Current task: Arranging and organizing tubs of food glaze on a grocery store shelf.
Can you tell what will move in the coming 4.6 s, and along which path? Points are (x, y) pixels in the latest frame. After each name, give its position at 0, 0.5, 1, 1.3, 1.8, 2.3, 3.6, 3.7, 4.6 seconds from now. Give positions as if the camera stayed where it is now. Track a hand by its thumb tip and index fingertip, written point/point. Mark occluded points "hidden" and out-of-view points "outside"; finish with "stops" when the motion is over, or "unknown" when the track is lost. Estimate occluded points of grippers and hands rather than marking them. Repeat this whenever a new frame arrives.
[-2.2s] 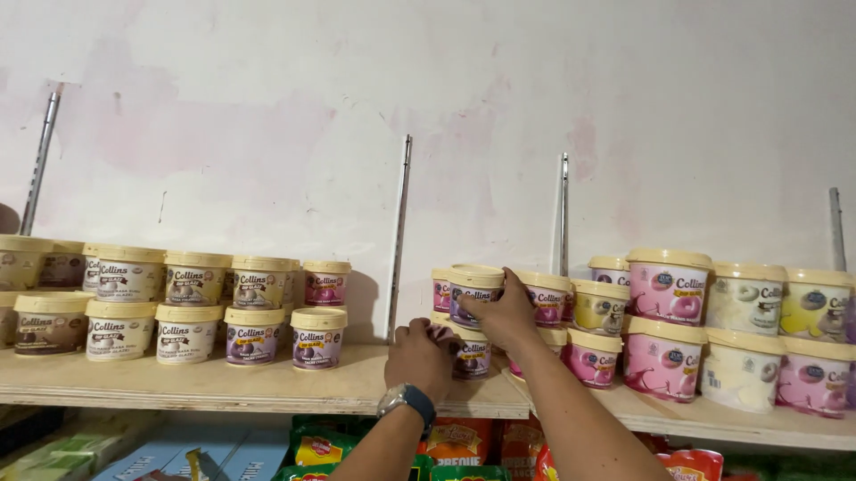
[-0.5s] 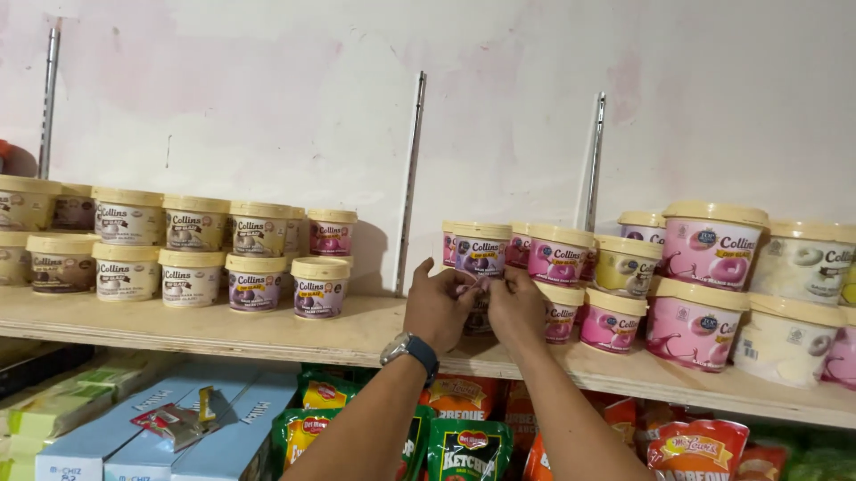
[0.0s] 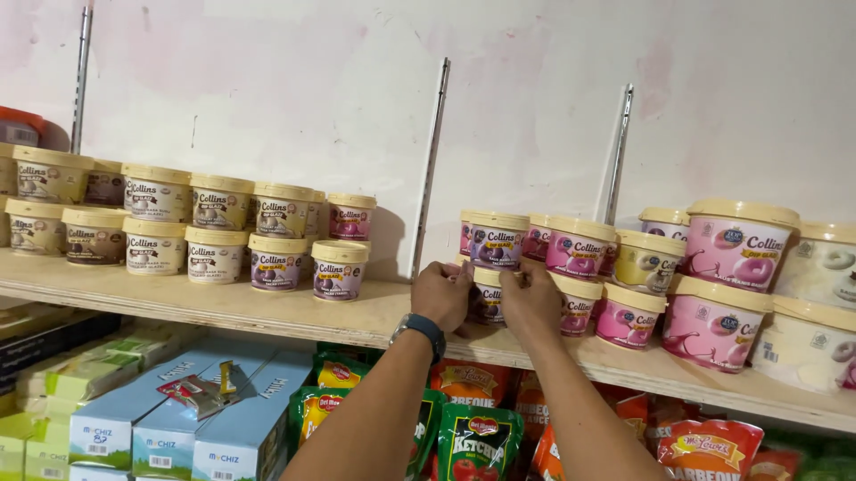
purple glaze tub with cream lid: (496, 239) (497, 242) (499, 238) (499, 240) (477, 234) (477, 234) (477, 234) (477, 234) hidden
small purple glaze tub with cream lid: (338, 270) (338, 270) (338, 270) (338, 270) (325, 267) (320, 267) (264, 463) outside outside
pink cleaning cloth: (455, 274) (456, 274) (468, 276) (442, 271) (310, 279) (299, 284) outside outside outside
left hand: (470, 279)/(460, 281) (472, 273)/(457, 260) (471, 288)/(471, 258) (448, 278)/(447, 253) (315, 286)/(314, 272) (294, 286)/(297, 276) (208, 446)/(277, 456) (210, 470)/outside outside
right hand: (499, 277)/(510, 271) (478, 278)/(519, 262) (481, 275)/(518, 264) (480, 279)/(522, 261) (364, 294)/(386, 274) (316, 285)/(330, 247) outside outside outside

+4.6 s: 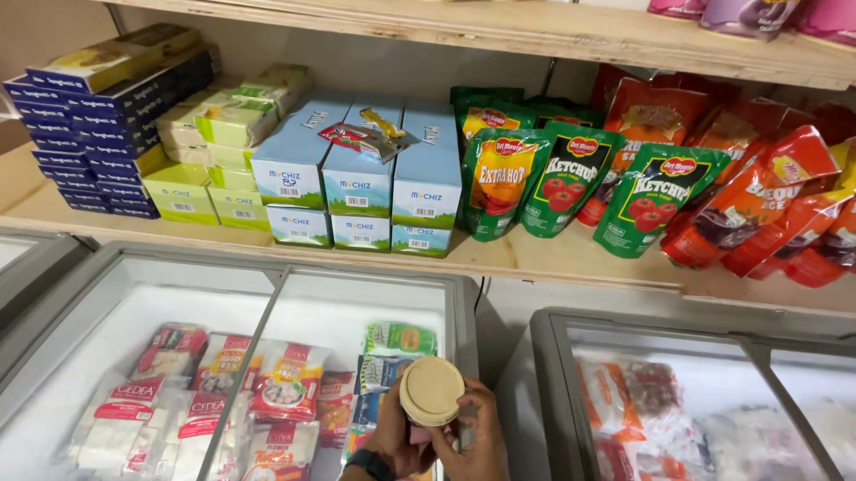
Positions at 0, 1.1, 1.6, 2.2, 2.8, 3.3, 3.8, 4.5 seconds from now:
small purple glaze tub with cream lid: (432, 397) (426, 388) (419, 376) (429, 375) (433, 365) (442, 381) (426, 370) (431, 358)
pink cleaning cloth: (421, 433) (452, 369) (407, 378) (433, 344) (442, 351) (460, 349) (440, 344) (433, 402)
left hand: (407, 371)/(439, 374) (404, 361)/(426, 362) (398, 359)/(425, 368) (418, 348)/(429, 348) (421, 339)/(442, 344) (423, 356)/(435, 357) (412, 341)/(437, 350) (397, 330)/(438, 337)
right hand: (430, 429)/(460, 404) (446, 382)/(458, 354) (406, 395)/(399, 397) (442, 367)/(432, 349) (448, 361)/(442, 343) (458, 360)/(460, 345) (446, 372)/(435, 358) (447, 382)/(448, 365)

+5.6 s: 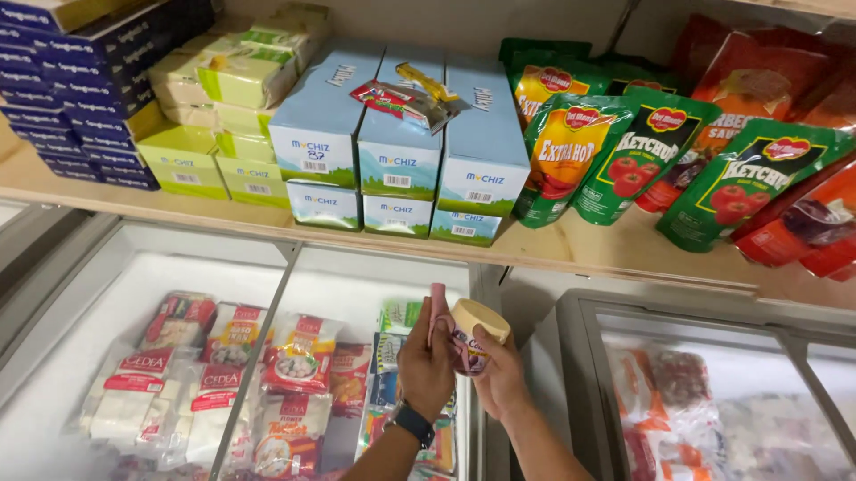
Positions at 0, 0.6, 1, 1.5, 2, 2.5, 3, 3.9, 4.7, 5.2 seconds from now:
small purple glaze tub with cream lid: (476, 335) (482, 335) (485, 349) (496, 331) (465, 358) (481, 344) (460, 342) (511, 294) (708, 104) outside
pink cleaning cloth: (440, 314) (449, 326) (473, 310) (459, 334) (447, 395) (448, 392) (450, 389) (442, 339) (590, 82) outside
left hand: (441, 325)/(429, 298) (452, 335)/(454, 304) (451, 330)/(471, 327) (450, 347)/(462, 331) (446, 341)/(473, 355) (445, 333)/(463, 342) (448, 327)/(458, 312) (466, 343)/(443, 316) (588, 106)/(586, 133) outside
right hand: (481, 332)/(477, 314) (468, 341)/(487, 327) (499, 344)/(483, 331) (479, 331)/(508, 324) (454, 374)/(489, 319) (450, 357)/(518, 323) (457, 363)/(480, 327) (477, 324)/(523, 271) (660, 126)/(725, 77) outside

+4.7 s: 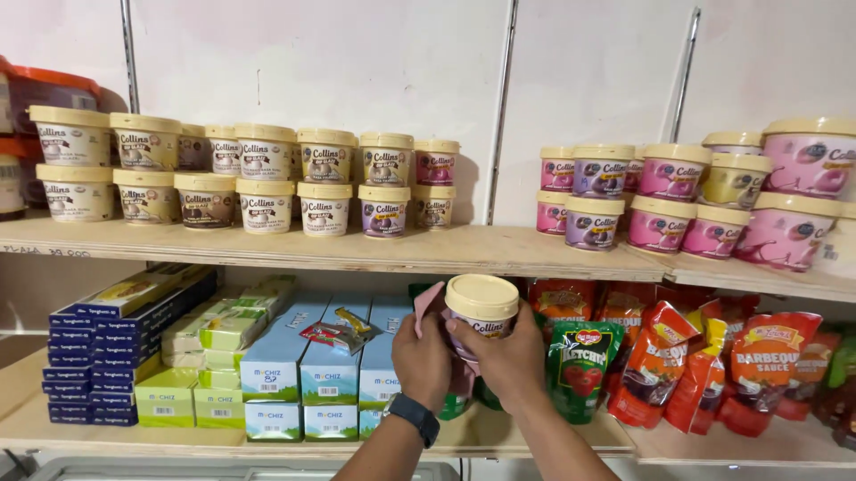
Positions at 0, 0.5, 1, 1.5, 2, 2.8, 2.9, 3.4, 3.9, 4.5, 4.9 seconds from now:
small purple glaze tub with cream lid: (480, 315) (523, 223) (513, 219) (507, 214) (503, 209) (506, 209) (506, 211) (510, 211) (509, 212) (511, 204) (511, 204)
pink cleaning cloth: (429, 307) (478, 203) (479, 248) (445, 237) (445, 238) (450, 239) stops
left hand: (429, 320)/(436, 332) (480, 224)/(469, 217) (482, 244)/(470, 261) (450, 231)/(456, 231) (443, 230)/(443, 230) (450, 227)/(453, 232) (450, 226)/(453, 230) (450, 228)/(453, 232) (448, 229)/(451, 232) (451, 227)/(453, 229) (440, 216)/(449, 235)
right hand: (455, 329)/(490, 301) (493, 222)/(543, 192) (489, 225)/(523, 205) (515, 218)/(526, 201) (501, 213)/(512, 197) (502, 212)/(512, 199) (504, 211)/(514, 198) (517, 213)/(517, 198) (521, 212)/(520, 199) (493, 193)/(496, 172) (460, 177)/(468, 137)

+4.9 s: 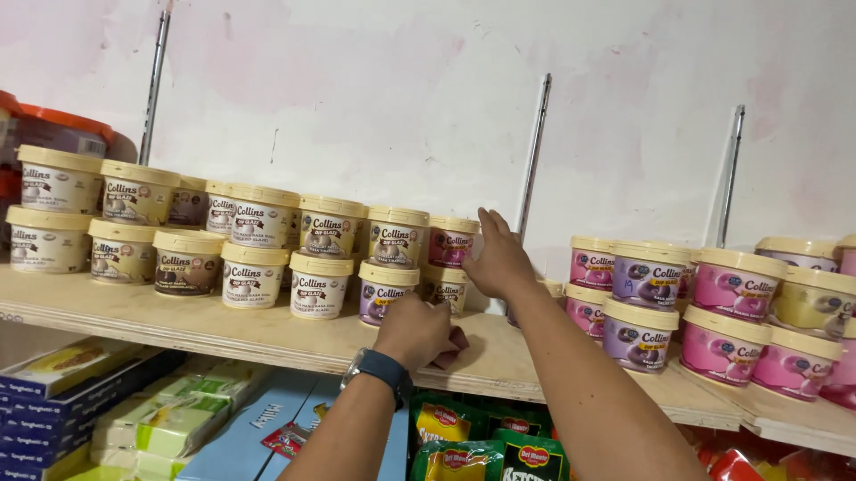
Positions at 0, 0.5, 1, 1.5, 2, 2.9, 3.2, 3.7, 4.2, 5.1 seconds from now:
small pink glaze tub with cream lid: (451, 242) (447, 244) (457, 233) (431, 287) (425, 313) outside outside outside outside outside
pink cleaning cloth: (452, 345) (450, 356) (446, 352) (429, 353) (427, 374) outside outside outside outside outside
left hand: (441, 311)/(450, 334) (459, 318)/(444, 331) (452, 308)/(435, 326) (386, 264)/(401, 276) (389, 286)/(406, 325) outside outside outside outside outside
right hand: (469, 261)/(482, 215) (457, 251)/(461, 226) (469, 244)/(478, 229) (460, 306)/(475, 279) (426, 339)/(450, 307) outside outside outside outside outside

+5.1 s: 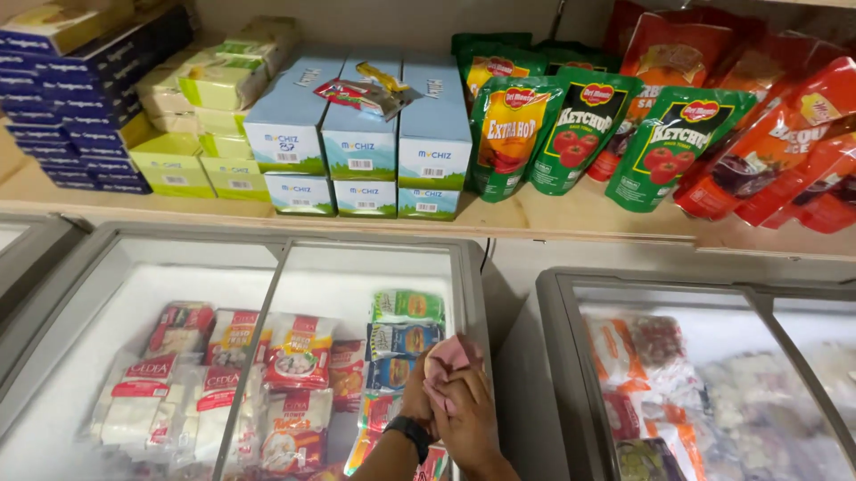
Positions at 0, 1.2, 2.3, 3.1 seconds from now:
small pink glaze tub with cream lid: (444, 374) (434, 364) (419, 378) (439, 350)
pink cleaning cloth: (451, 358) (451, 338) (433, 335) hidden
left hand: (429, 350)/(450, 346) (420, 338)/(444, 342) (414, 343)/(435, 361) (401, 337)/(417, 357)
right hand: (427, 391)/(435, 389) (445, 351)/(450, 330) (434, 349)/(438, 322) (455, 345)/(447, 336)

